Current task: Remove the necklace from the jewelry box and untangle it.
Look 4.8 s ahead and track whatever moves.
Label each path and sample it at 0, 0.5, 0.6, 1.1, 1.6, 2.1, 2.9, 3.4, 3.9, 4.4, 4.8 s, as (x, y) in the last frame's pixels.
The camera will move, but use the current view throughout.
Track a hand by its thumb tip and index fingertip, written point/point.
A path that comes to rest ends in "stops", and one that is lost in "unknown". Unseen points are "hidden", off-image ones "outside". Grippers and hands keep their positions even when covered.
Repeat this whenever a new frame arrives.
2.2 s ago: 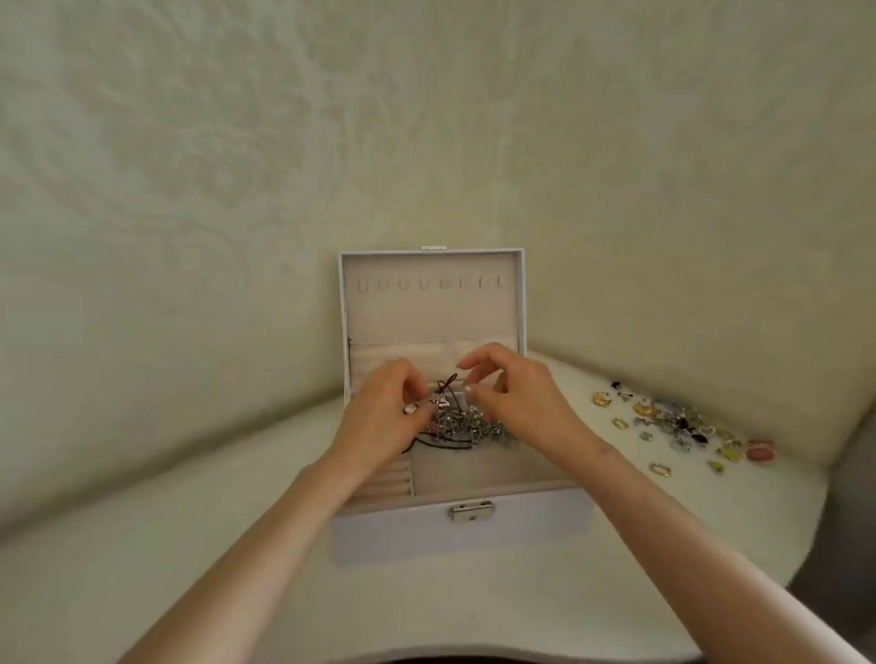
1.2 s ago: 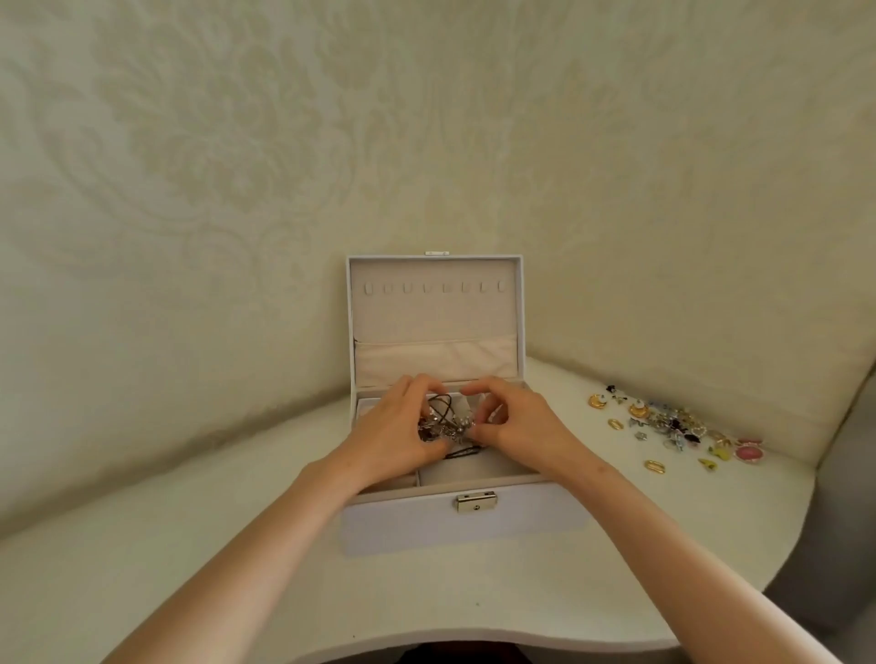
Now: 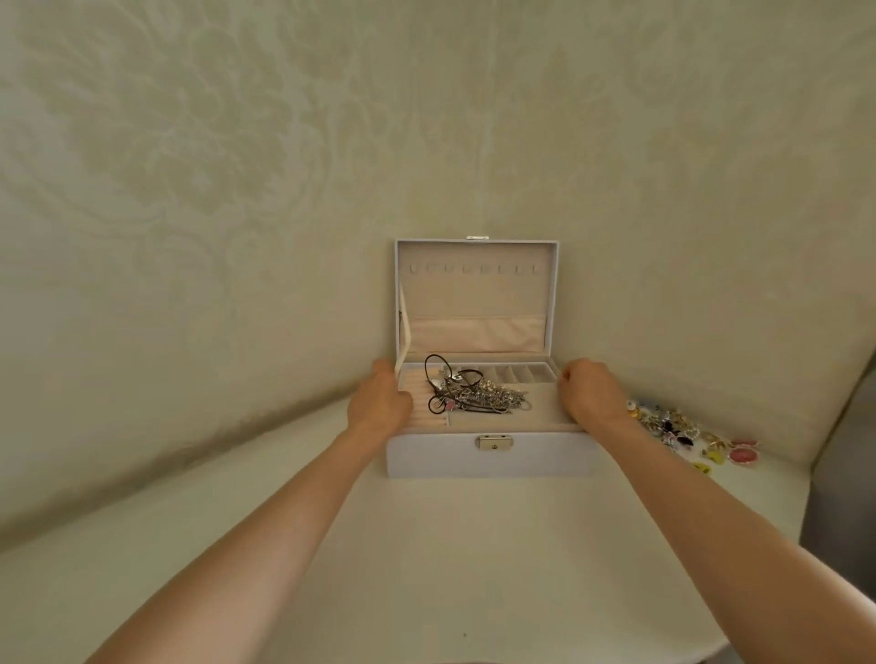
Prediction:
white jewelry box: (480, 359) (486, 365) (486, 365) (486, 365) (486, 365) (486, 365) (486, 365) (486, 365) (501, 350) stops
tangled bunch of necklaces: (474, 392) (480, 386) (481, 383) (479, 347) (476, 495) (463, 505) (459, 527) (471, 525) (471, 525) (472, 525) (470, 492)
left hand: (394, 394)/(387, 377) (484, 411)/(471, 370) (483, 403)/(476, 373) (474, 356)/(478, 338) (461, 507)/(471, 487) (465, 529)/(459, 482) (453, 550)/(440, 527) (411, 437)/(393, 397) (429, 426)/(420, 402) (443, 514)/(448, 509) (456, 526)/(448, 466)
right hand: (576, 381)/(568, 389) (484, 417)/(486, 376) (479, 411)/(481, 381) (485, 362)/(486, 346) (471, 515)/(475, 494) (497, 507)/(483, 499) (478, 532)/(476, 505) (493, 427)/(500, 415) (567, 419)/(585, 409) (497, 529)/(491, 523) (484, 511)/(492, 473)

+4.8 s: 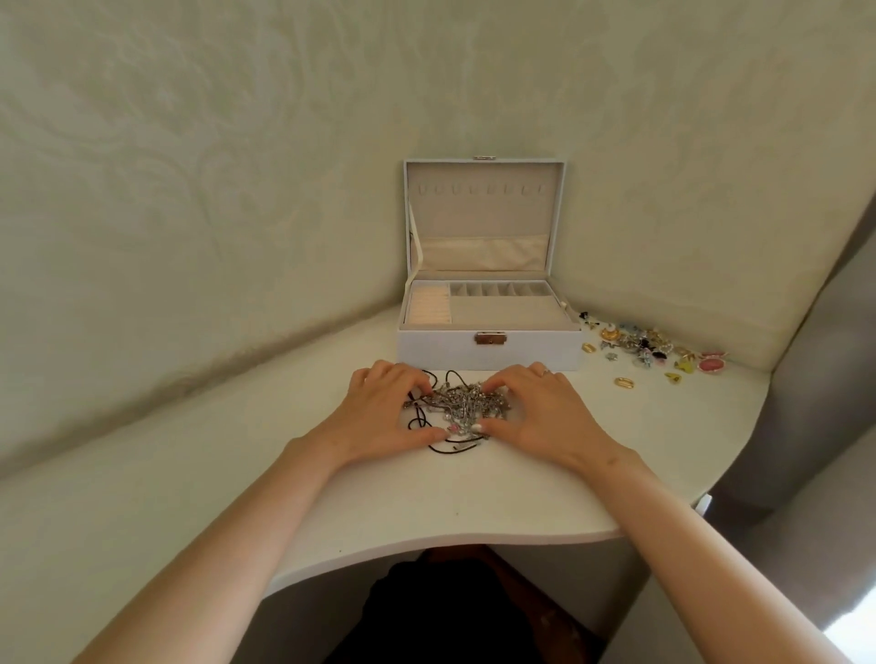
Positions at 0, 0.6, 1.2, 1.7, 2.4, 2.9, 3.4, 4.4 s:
tangled bunch of necklaces: (460, 408) (474, 412) (466, 410) (462, 415) (454, 411) (452, 415) (450, 414) (436, 417)
left hand: (447, 431)/(438, 384) (460, 425)/(458, 406) (454, 427)/(434, 423) (441, 418)/(412, 423) (448, 439)/(420, 428) (431, 399)/(426, 390) (445, 437)/(446, 382) (406, 415)/(405, 408)
right hand: (472, 420)/(479, 388) (514, 398)/(493, 398) (507, 412)/(491, 409) (487, 413)/(491, 406) (472, 366)/(480, 362) (500, 392)/(483, 389) (472, 424)/(466, 392) (457, 383)/(420, 385)

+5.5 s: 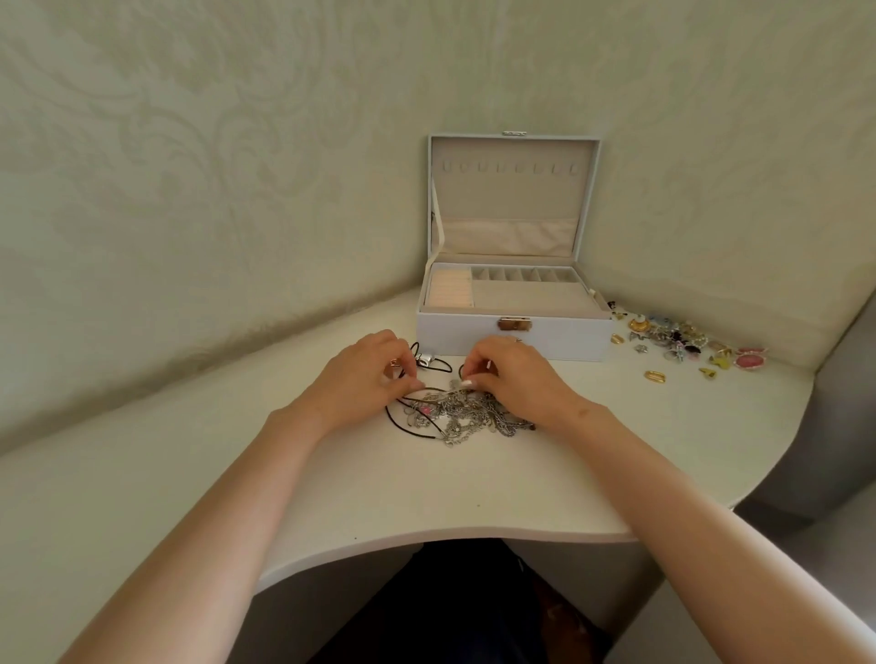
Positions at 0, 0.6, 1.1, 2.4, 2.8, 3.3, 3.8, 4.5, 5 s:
tangled bunch of necklaces: (452, 408) (475, 405) (475, 410) (477, 408) (473, 407) (471, 405) (476, 408) (496, 413) (502, 415)
left hand: (424, 381)/(414, 377) (475, 444)/(472, 404) (485, 431)/(481, 403) (468, 436)/(466, 407) (463, 416)/(457, 399) (441, 447)/(457, 397) (466, 423)/(456, 408) (503, 416)/(512, 401) (507, 429)/(534, 406)
right hand: (460, 382)/(466, 380) (515, 430)/(514, 395) (499, 399)/(512, 393) (492, 406)/(483, 393) (503, 408)/(507, 390) (514, 442)/(507, 401) (526, 395)/(523, 382) (525, 402)/(522, 392) (529, 373)/(530, 376)

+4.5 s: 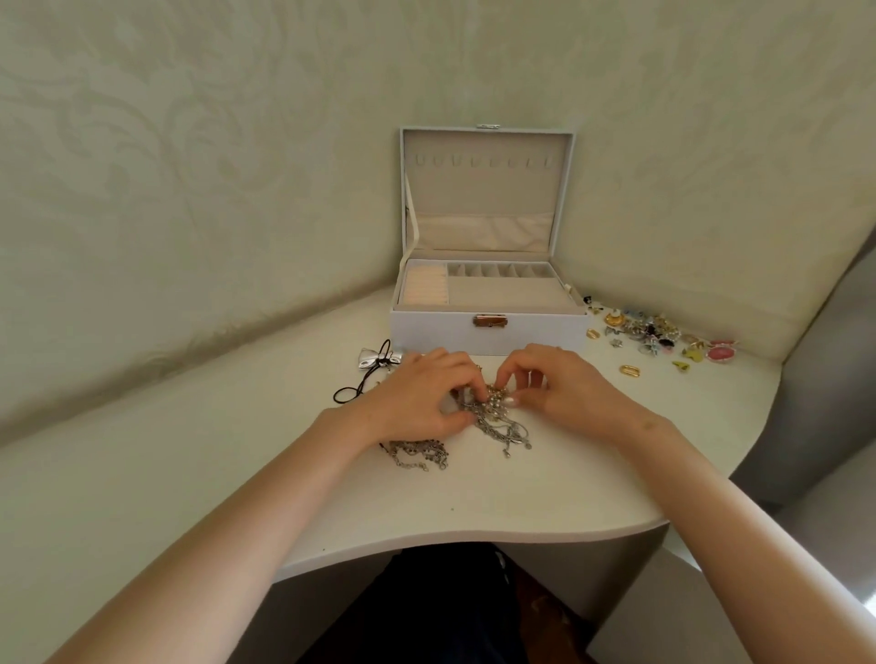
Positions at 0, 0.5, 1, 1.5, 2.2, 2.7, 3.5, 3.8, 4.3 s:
left hand: (479, 415)/(488, 399) (483, 428)/(510, 404) (472, 418)/(476, 408) (467, 411)/(447, 411) (479, 422)/(480, 398) (469, 436)/(481, 393) (481, 378)/(488, 369) (477, 363)/(480, 361) (473, 361)/(478, 358)
right hand: (501, 400)/(498, 390) (505, 371)/(506, 373) (501, 412)/(510, 394) (515, 384)/(514, 390) (506, 403)/(489, 387) (500, 390)/(502, 384) (509, 372)/(515, 372) (513, 365)/(520, 367) (513, 364)/(519, 365)

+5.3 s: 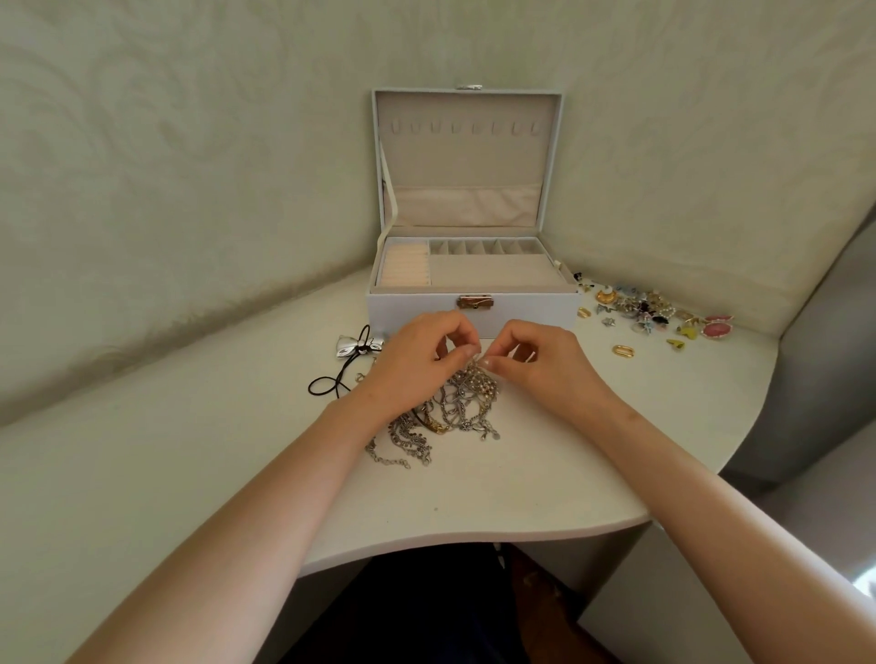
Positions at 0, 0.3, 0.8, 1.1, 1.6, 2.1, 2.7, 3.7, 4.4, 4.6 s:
left hand: (476, 348)/(478, 350) (470, 344)/(473, 346) (464, 370)/(479, 357) (480, 381)/(474, 362) (469, 373)/(472, 363) (459, 363)/(459, 366) (473, 374)/(470, 367) (472, 357)/(476, 358) (479, 363)/(482, 357) (475, 365)/(482, 355)
right hand: (481, 364)/(491, 365) (496, 349)/(506, 354) (512, 344)/(525, 347) (517, 343)/(528, 339) (496, 367)/(481, 357) (485, 371)/(480, 360) (491, 373)/(496, 369) (491, 367)/(492, 352) (496, 350)/(491, 342) (500, 345)/(491, 343)

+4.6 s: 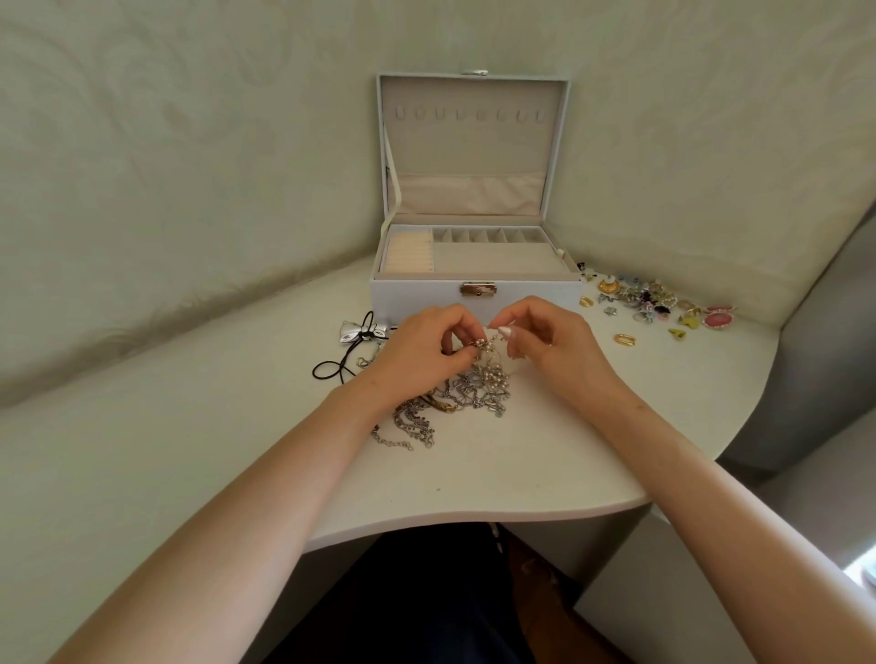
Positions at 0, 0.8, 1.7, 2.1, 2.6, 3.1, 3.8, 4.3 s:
left hand: (477, 351)/(484, 341) (475, 346)/(474, 344) (484, 358)/(472, 350) (484, 347)/(475, 344) (480, 348)/(479, 341) (478, 340)/(477, 337) (501, 356)/(484, 349) (479, 344)/(482, 344)
right hand: (502, 332)/(494, 329) (497, 343)/(506, 339) (501, 340)/(504, 334) (502, 336)/(503, 333) (503, 336)/(502, 331) (492, 352)/(491, 337) (496, 341)/(496, 325) (494, 354)/(488, 335)

